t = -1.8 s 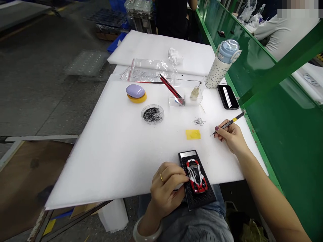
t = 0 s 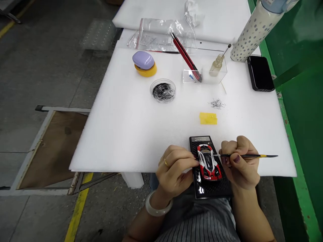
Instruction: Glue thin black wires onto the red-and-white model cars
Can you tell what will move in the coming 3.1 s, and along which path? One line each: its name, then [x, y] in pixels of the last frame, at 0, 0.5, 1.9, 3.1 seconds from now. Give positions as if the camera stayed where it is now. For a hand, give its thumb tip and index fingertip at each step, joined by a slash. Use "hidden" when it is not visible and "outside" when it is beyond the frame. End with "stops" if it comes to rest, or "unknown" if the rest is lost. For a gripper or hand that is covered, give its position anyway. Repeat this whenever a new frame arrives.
red-and-white model car on black base: [209, 164] [209, 164] [209, 164] [231, 164]
black tweezers with yellow band: [246, 156] [244, 158] [243, 158] [299, 178]
left hand: [200, 164]/[198, 164] [200, 162]/[198, 164] [199, 163]/[198, 163] [221, 163]/[225, 170]
right hand: [232, 155]/[239, 159] [228, 156]/[236, 162] [226, 157]/[234, 162] [277, 157]/[263, 157]

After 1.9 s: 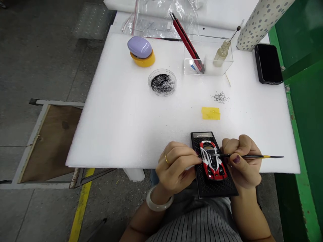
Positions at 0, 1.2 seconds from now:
red-and-white model car on black base: [212, 161] [235, 162]
black tweezers with yellow band: [250, 157] [311, 179]
left hand: [202, 160]/[200, 161] [224, 161]/[229, 168]
right hand: [232, 155]/[239, 160] [287, 155]/[271, 155]

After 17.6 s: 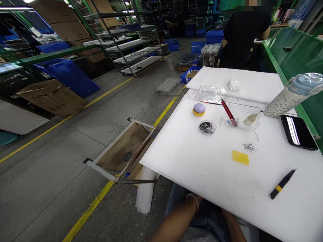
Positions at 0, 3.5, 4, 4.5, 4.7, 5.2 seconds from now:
red-and-white model car on black base: hidden outside [237, 193] [236, 198] [236, 200] [235, 201]
thin glue needle with black ball end: [258, 114] [258, 114] [258, 114] [262, 113] [261, 161] [254, 181]

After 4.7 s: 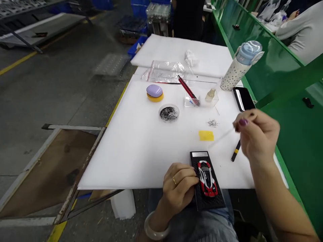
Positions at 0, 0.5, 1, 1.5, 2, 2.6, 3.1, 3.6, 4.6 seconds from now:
black tweezers with yellow band: [237, 149] [237, 149] [237, 149] [237, 149] [237, 149] [241, 149] [248, 122] [244, 112] [246, 138]
thin glue needle with black ball end: [223, 136] [220, 154] [220, 153] [232, 79] [216, 88] stops
left hand: [194, 176]/[198, 181] [195, 178]/[197, 180] [196, 178]/[198, 180] [197, 181]/[199, 182] [194, 180]/[199, 182] [195, 179]/[200, 183] [190, 175]/[197, 179] [192, 173]/[197, 174] [196, 173]/[201, 165]
right hand: [236, 114]/[239, 127] [219, 143]/[227, 151] [218, 144]/[225, 153] [241, 67]/[242, 80] [239, 127]/[233, 129] [248, 145]/[245, 149] [232, 123]/[234, 125] [222, 116]/[227, 117] [221, 136]/[232, 141]

